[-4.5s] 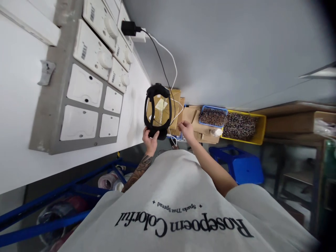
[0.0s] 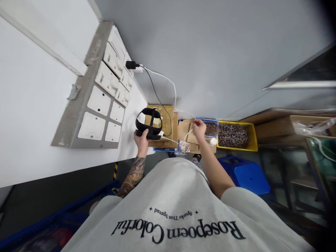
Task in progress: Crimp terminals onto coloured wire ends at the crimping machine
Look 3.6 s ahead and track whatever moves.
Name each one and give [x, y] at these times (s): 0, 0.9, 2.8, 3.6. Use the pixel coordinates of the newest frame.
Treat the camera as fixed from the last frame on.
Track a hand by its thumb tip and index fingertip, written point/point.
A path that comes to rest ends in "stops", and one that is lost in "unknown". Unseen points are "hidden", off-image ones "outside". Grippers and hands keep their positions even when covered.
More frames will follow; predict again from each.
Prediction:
black head-strap rig: [149, 124] [168, 129] [185, 119] [168, 116]
left hand: [146, 129]/[142, 128] [156, 128]/[159, 128] [170, 132]/[167, 130] [150, 132]/[148, 129]
right hand: [194, 124]/[193, 122] [203, 119]/[201, 122] [189, 124]/[191, 124] [174, 124]/[175, 122]

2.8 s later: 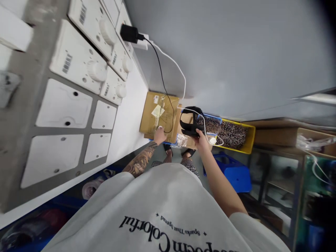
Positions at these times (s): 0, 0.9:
black head-strap rig: [192, 121] [172, 112]
left hand: [171, 133]/[168, 129] [148, 126]/[146, 123]
right hand: [196, 129]/[198, 128] [177, 123]/[179, 120]

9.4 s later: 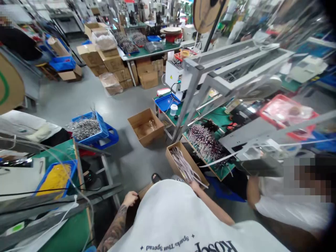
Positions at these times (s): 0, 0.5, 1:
translucent shaker bottle with white lid: [174, 110] [171, 102] [168, 95]

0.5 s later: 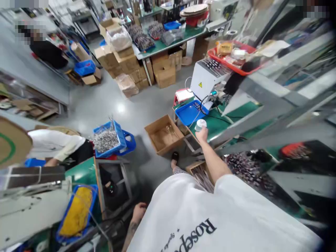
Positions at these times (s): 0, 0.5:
translucent shaker bottle with white lid: [203, 126] [198, 114]

